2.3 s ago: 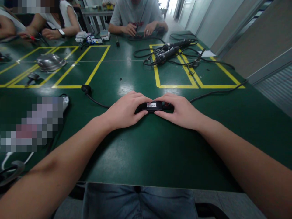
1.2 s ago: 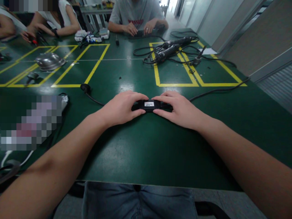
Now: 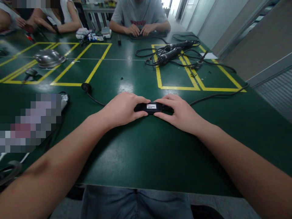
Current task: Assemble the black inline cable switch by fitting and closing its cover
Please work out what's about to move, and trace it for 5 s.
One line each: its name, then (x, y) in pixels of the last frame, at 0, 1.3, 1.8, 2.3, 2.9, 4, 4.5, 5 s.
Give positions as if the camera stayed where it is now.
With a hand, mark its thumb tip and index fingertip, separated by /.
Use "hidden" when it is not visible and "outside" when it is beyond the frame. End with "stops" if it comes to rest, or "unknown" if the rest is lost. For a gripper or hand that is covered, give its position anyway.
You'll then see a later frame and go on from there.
black switch cover with white label: (151, 107) (146, 99) (146, 99) (145, 98) (147, 97) (152, 108) (152, 108) (147, 98)
left hand: (146, 114)/(149, 104) (144, 108)/(141, 110) (140, 109)/(140, 111) (141, 100)/(145, 97) (142, 101)/(145, 95) (149, 116)/(152, 105) (148, 114)/(152, 105) (144, 103)/(147, 96)
right hand: (154, 114)/(151, 106) (160, 109)/(161, 111) (161, 109)/(162, 112) (162, 110)/(162, 112) (160, 111)/(159, 109) (155, 113)/(153, 107) (155, 113)/(153, 107) (156, 114)/(156, 96)

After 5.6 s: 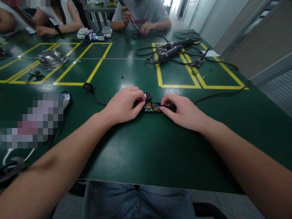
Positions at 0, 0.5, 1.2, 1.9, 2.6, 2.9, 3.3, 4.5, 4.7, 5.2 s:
black switch cover with white label: (146, 96) (146, 96) (146, 96) (146, 96) (143, 96) (154, 102) (153, 107) (154, 107) (154, 107) (144, 92)
left hand: (143, 104)/(143, 104) (143, 106)/(142, 108) (142, 107)/(140, 110) (144, 106)/(141, 109) (140, 99)/(143, 94) (149, 103)/(154, 99) (150, 112)/(154, 103) (149, 113)/(151, 103) (150, 113)/(151, 103) (142, 99)/(141, 91)
right hand: (159, 108)/(162, 109) (160, 108)/(162, 108) (162, 108)/(163, 111) (162, 108)/(163, 111) (161, 108)/(162, 110) (159, 110)/(158, 96) (157, 114)/(157, 106) (157, 114)/(157, 107) (157, 114)/(157, 108) (160, 111)/(160, 97)

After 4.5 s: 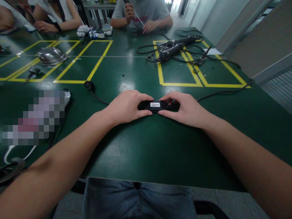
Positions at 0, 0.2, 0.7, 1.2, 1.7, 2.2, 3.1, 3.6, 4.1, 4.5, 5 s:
black switch cover with white label: (155, 105) (155, 105) (145, 90) (139, 92) (141, 90) (141, 90) (141, 90) (141, 90) (141, 90) (139, 92) (138, 89)
left hand: (150, 112)/(152, 101) (151, 112)/(152, 102) (142, 97)/(141, 89) (138, 94)/(137, 92) (142, 108)/(140, 108) (143, 106)/(142, 107) (143, 106)/(143, 105) (144, 105)/(140, 107) (144, 103)/(141, 106) (137, 94)/(138, 88) (137, 92)/(138, 88)
right hand: (158, 112)/(158, 106) (158, 112)/(158, 106) (160, 109)/(161, 95) (163, 109)/(165, 108) (162, 107)/(162, 107) (162, 105)/(164, 107) (161, 106)/(162, 106) (162, 105)/(163, 108) (163, 105)/(162, 109) (193, 69)/(209, 96) (172, 86)/(183, 107)

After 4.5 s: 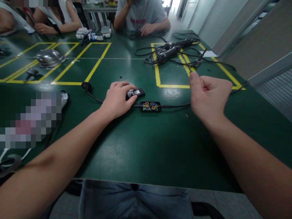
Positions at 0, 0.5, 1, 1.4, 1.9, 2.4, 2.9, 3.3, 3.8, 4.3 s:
black switch cover with white label: (136, 93) (135, 90) (151, 104) (151, 104) (151, 104) (150, 96) (140, 95) (143, 94) stops
left hand: (135, 96)/(135, 89) (134, 93)/(135, 89) (148, 109)/(152, 102) (147, 108)/(151, 102) (148, 109)/(151, 102) (146, 100)/(147, 96) (136, 97)/(137, 94) (142, 107)/(142, 106) (143, 106)/(144, 104) (139, 105)/(140, 106)
right hand: (188, 71)/(204, 97) (167, 88)/(179, 108) (152, 110)/(153, 95) (151, 110)/(150, 103) (151, 111)/(150, 103) (152, 109)/(156, 96) (158, 107)/(159, 108) (158, 107)/(159, 108) (158, 107)/(161, 107) (160, 107)/(162, 107)

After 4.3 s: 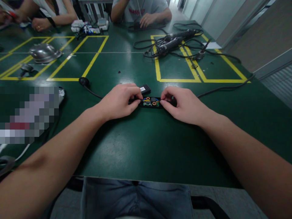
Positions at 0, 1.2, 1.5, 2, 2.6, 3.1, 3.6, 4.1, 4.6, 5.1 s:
black switch cover with white label: (143, 90) (143, 90) (143, 90) (143, 90) (138, 91) (153, 94) (154, 99) (152, 100) stops
left hand: (138, 102)/(140, 103) (141, 102)/(140, 104) (141, 101)/(139, 104) (143, 101)/(142, 103) (134, 94)/(138, 93) (146, 99)/(151, 96) (148, 104)/(153, 102) (146, 106)/(151, 100) stops
right hand: (161, 103)/(162, 103) (158, 103)/(159, 104) (157, 102)/(160, 105) (157, 103)/(159, 105) (156, 104)/(156, 106) (155, 105)/(158, 90) (153, 105)/(154, 100) (153, 107)/(154, 101) stops

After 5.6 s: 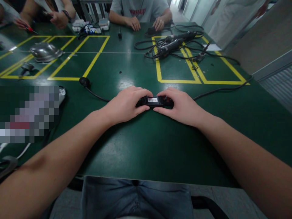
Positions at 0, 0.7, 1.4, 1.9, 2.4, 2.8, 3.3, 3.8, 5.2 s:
black switch cover with white label: (152, 101) (151, 95) (139, 88) (139, 88) (139, 88) (139, 88) (139, 88) (139, 88) (137, 89)
left hand: (147, 107)/(151, 99) (147, 98)/(149, 92) (144, 99)/(146, 98) (144, 103)/(144, 103) (146, 103)/(144, 103) (142, 103)/(143, 102) (142, 101)/(142, 103) (143, 102)/(141, 105) (135, 91)/(135, 84)
right hand: (153, 109)/(155, 101) (154, 106)/(161, 91) (159, 105)/(161, 103) (161, 106)/(163, 104) (163, 105)/(164, 104) (163, 105)/(164, 104) (161, 103)/(163, 105) (159, 103)/(163, 106) (161, 104)/(161, 105)

